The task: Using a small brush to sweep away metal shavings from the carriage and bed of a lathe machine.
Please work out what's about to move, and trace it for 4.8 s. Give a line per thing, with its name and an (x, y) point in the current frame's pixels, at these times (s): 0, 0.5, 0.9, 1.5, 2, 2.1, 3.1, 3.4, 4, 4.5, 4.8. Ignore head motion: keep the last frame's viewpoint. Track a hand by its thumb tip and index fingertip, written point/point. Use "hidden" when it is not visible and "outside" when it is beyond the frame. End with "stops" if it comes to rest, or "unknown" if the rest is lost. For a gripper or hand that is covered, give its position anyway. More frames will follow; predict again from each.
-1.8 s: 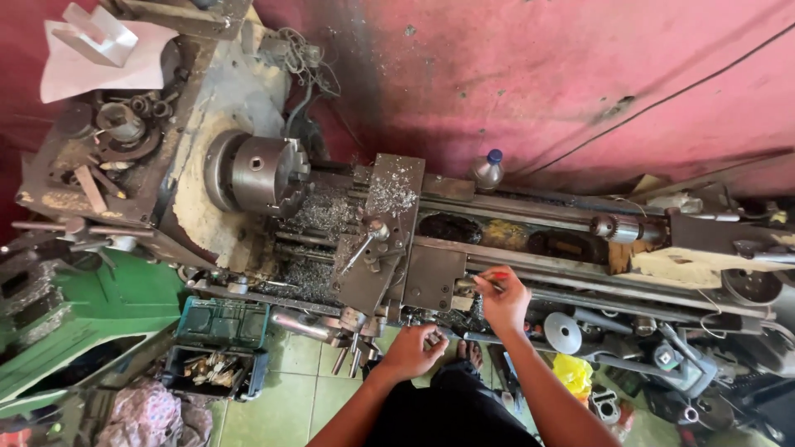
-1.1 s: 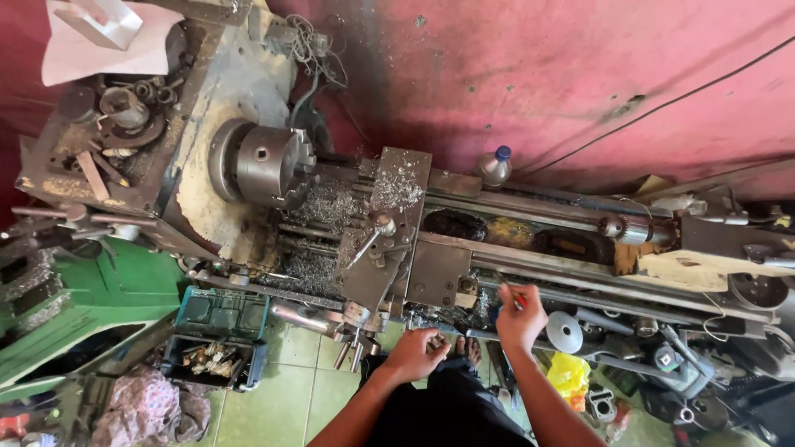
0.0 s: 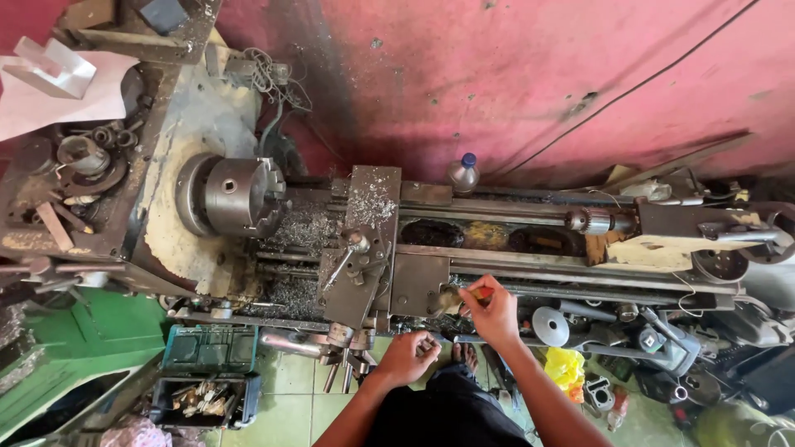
small wooden brush with red-tipped handle: (462, 298) (445, 291) (425, 295) (399, 323) (393, 322) (391, 328) (399, 324) (412, 315) (418, 318) (399, 346) (406, 327)
left hand: (441, 350)/(439, 351) (428, 344)/(429, 346) (423, 346)/(423, 348) (424, 367)/(422, 365) (425, 367)/(422, 364) (425, 367)/(419, 358) (421, 367)/(421, 366) (422, 370)/(422, 363) (424, 371)/(424, 371) (425, 375)/(417, 367) (425, 372)/(419, 360)
right hand: (461, 292)/(467, 294) (432, 287)/(437, 289) (418, 288)/(423, 291) (389, 320)/(391, 328) (388, 326)/(389, 334) (383, 332)/(389, 336) (391, 323)/(400, 329) (407, 310)/(411, 311) (415, 315)/(425, 316) (395, 345)/(400, 353) (412, 336)/(410, 348)

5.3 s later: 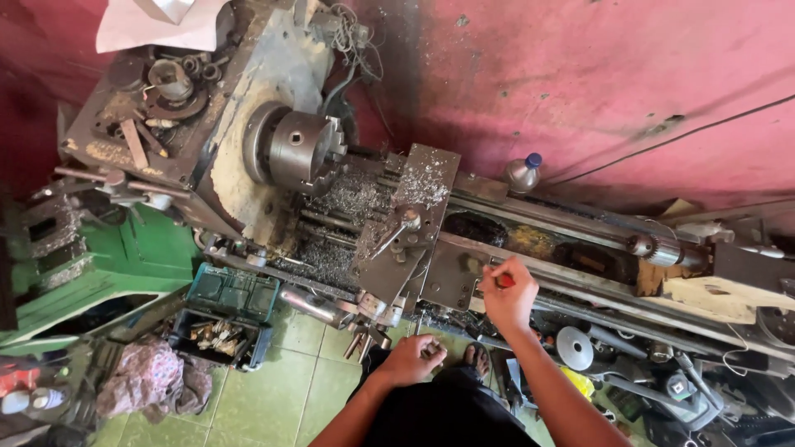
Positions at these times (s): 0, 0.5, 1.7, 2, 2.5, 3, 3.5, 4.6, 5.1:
small wooden brush with red-tipped handle: (492, 274) (475, 281) (505, 289) (505, 283) (500, 293) (489, 286) (487, 281) (498, 274) (496, 274)
left hand: (443, 356)/(444, 355) (452, 355)/(450, 354) (454, 355)/(453, 354) (456, 344)/(456, 344) (456, 347)/(455, 347) (457, 346)/(456, 345) (456, 348)/(455, 349) stops
right hand: (487, 267)/(492, 279) (469, 275)/(475, 285) (497, 286)/(499, 292) (499, 278)/(509, 281) (493, 288)/(509, 296) (479, 281)/(495, 281) (476, 278)/(482, 279) (488, 266)/(486, 276) (486, 269)/(493, 282)

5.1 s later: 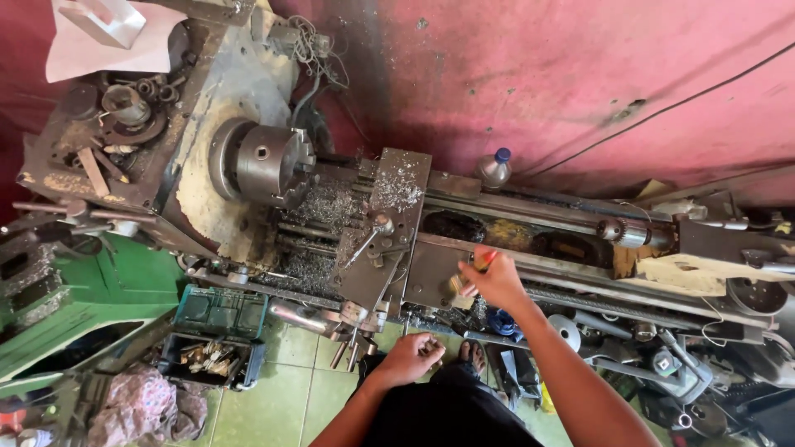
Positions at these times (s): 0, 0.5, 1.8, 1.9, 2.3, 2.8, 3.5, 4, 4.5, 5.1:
small wooden brush with red-tipped handle: (472, 271) (453, 268) (433, 272) (447, 264) (435, 268) (450, 253) (473, 253) (491, 240) (461, 271) (472, 252)
left hand: (443, 353)/(443, 352) (443, 352)/(439, 346) (443, 352)/(439, 348) (441, 352)/(439, 348) (438, 351)/(438, 349) (427, 330)/(426, 328) (433, 323)/(429, 294) (462, 319)/(452, 291) (455, 321)/(448, 318) (436, 319)/(418, 287)
right hand: (462, 267)/(470, 279) (448, 264)/(452, 277) (422, 268)/(423, 276) (436, 254)/(447, 267) (425, 262)/(435, 273) (442, 244)/(457, 257) (469, 241)/(479, 257) (479, 230)/(490, 241) (450, 269)/(459, 276) (457, 248)/(471, 256)

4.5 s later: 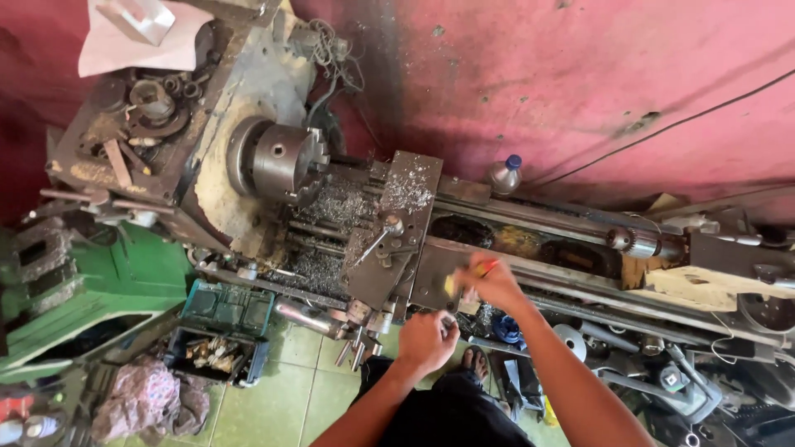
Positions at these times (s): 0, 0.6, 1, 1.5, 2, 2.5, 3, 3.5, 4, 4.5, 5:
small wooden brush with red-tipped handle: (470, 276) (481, 257) (483, 276) (486, 265) (478, 261) (498, 254) (460, 276) (500, 254) (525, 284) (532, 297) (518, 271)
left hand: (461, 325)/(454, 322) (443, 323)/(426, 290) (459, 321)/(449, 277) (459, 335)/(457, 296) (478, 346)/(479, 312) (469, 349)/(479, 326) (463, 351)/(470, 337) (459, 326)/(447, 291) (461, 334)/(460, 301) (464, 341)/(469, 309) (467, 330)/(473, 305)
right hand: (458, 273)/(467, 281) (467, 252)/(480, 261) (472, 276)/(486, 277) (470, 267)/(483, 267) (466, 261)/(483, 267) (485, 244)/(498, 252) (455, 271)/(463, 279) (485, 250)/(498, 259) (516, 275)/(530, 290) (529, 284)/(534, 295) (507, 264)/(527, 278)

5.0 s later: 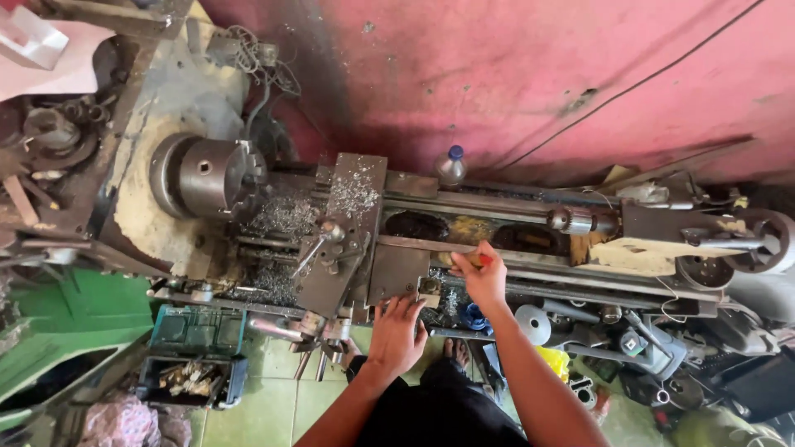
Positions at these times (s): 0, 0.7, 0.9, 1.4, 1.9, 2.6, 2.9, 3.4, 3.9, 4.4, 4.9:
small wooden brush with red-tipped handle: (465, 260) (548, 258) (510, 264) (572, 269) (568, 289) (593, 290) (605, 284) (570, 278) (536, 268) (533, 255) (520, 248)
left hand: (423, 325)/(426, 300) (483, 297)/(495, 271) (468, 287)/(469, 262) (471, 293)/(481, 266) (478, 301)/(489, 277) (468, 309)/(481, 289) (460, 308)/(472, 292) (455, 304)/(467, 287) (463, 283)/(465, 263) (475, 278)/(475, 264) (449, 292)/(462, 269)
right hand: (453, 254)/(474, 265) (537, 248)/(546, 266) (501, 263)/(520, 271) (563, 259)/(567, 279) (558, 282)/(559, 299) (584, 296)/(587, 298) (596, 291)/(604, 293) (573, 290)/(565, 289) (532, 272)/(536, 272) (526, 253)/(535, 267) (516, 247)/(519, 259)

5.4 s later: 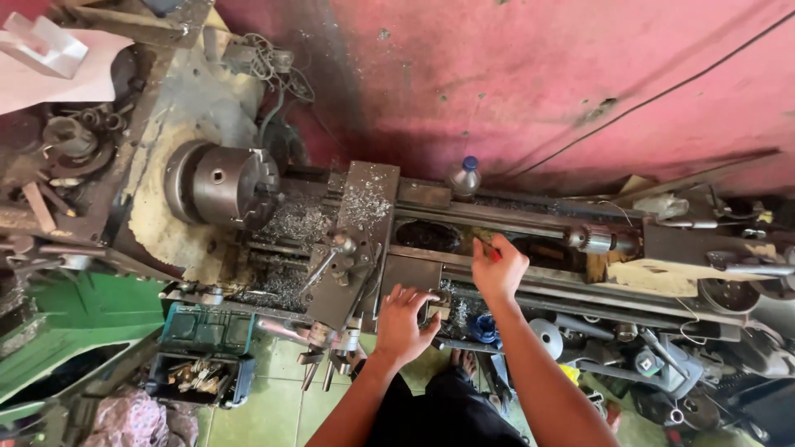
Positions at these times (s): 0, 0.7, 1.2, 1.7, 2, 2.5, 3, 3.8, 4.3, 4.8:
small wooden brush with red-tipped handle: (488, 246) (485, 269) (501, 268) (507, 262) (511, 259) (496, 253) (484, 256) (410, 267) (407, 264) (394, 236)
left hand: (436, 315)/(437, 301) (439, 302)/(437, 278) (468, 295)/(465, 272) (453, 288)/(462, 262) (453, 296)/(461, 276) (453, 299)/(460, 282) (451, 304)/(460, 288) (394, 351)/(401, 335) (315, 289)/(312, 291) (315, 281)/(317, 280)
right hand: (475, 244)/(485, 258) (487, 263)/(495, 272) (492, 266)/(507, 275) (493, 260)/(505, 267) (504, 270)/(511, 266) (485, 263)/(488, 256) (476, 256)/(485, 253) (401, 267)/(418, 274) (391, 269)/(394, 262) (381, 237)/(400, 240)

